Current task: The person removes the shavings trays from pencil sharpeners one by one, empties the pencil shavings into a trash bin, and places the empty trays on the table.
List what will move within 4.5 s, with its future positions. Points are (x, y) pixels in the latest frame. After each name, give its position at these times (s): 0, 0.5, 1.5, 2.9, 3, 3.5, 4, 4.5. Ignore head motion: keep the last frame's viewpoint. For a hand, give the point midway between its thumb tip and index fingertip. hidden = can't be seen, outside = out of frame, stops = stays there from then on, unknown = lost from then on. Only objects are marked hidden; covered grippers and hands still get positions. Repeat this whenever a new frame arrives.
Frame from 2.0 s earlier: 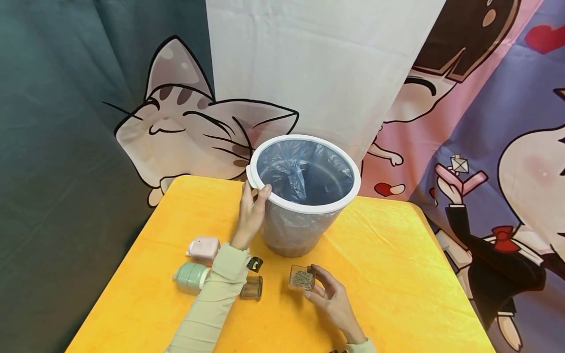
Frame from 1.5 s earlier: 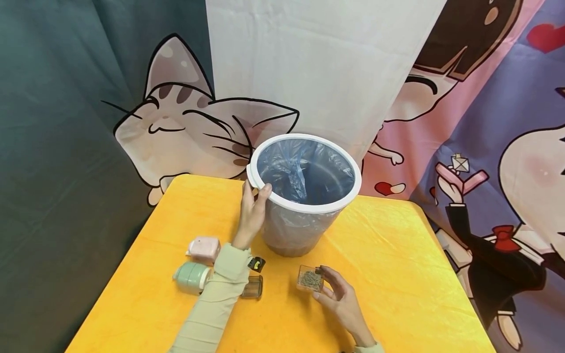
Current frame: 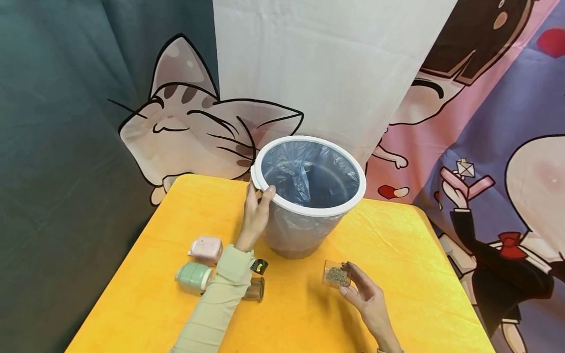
clear brownish shavings tray: (336, 275) (345, 268) (353, 256) (361, 237) (363, 236) (364, 226) (362, 219) (360, 212)
right hand: (346, 278) (355, 270) (364, 258) (376, 241) (377, 240) (380, 230) (378, 222) (376, 214)

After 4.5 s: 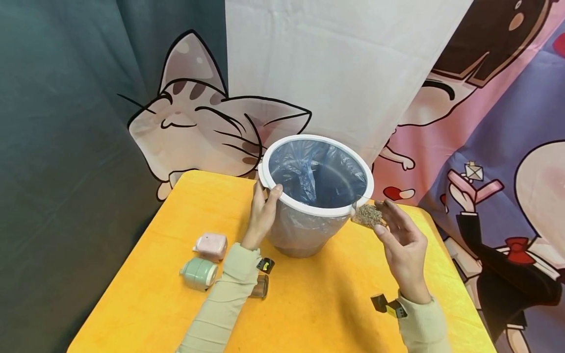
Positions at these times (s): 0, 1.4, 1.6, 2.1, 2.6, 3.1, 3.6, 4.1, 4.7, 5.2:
clear brownish shavings tray: (368, 213) (358, 181) (355, 179) (351, 175) (344, 172) (341, 169) (338, 169) (337, 169) (333, 172) (330, 172)
right hand: (384, 216) (371, 183) (368, 180) (361, 177) (353, 173) (347, 169) (344, 169) (340, 169) (332, 173) (332, 172)

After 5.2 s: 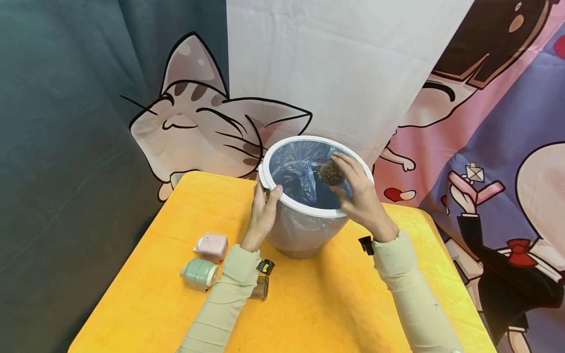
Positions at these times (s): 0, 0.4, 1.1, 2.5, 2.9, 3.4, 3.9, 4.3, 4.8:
right hand: (332, 173) (331, 173) (329, 176) (330, 183) (330, 180) (333, 176) (335, 176) (339, 174) (345, 171)

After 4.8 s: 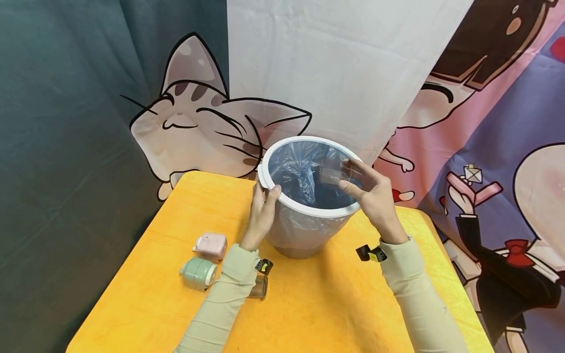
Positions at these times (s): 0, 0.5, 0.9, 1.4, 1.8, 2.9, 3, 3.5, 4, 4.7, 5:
clear brownish shavings tray: (335, 170) (340, 168) (342, 168) (356, 174) (373, 181) (386, 196) (387, 197) (390, 201) (379, 215) (371, 226) (364, 232)
right hand: (343, 171) (350, 169) (354, 169) (369, 173) (387, 179) (403, 197) (403, 199) (406, 203) (393, 216) (383, 229) (376, 234)

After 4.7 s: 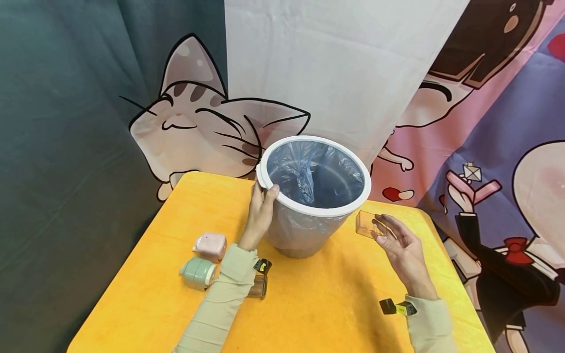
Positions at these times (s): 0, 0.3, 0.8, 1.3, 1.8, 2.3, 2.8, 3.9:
clear brownish shavings tray: (370, 225) (363, 231) (356, 241) (346, 256) (327, 269) (307, 280) (296, 287) (294, 288)
right hand: (382, 228) (374, 233) (367, 244) (356, 259) (336, 271) (315, 282) (303, 288) (302, 289)

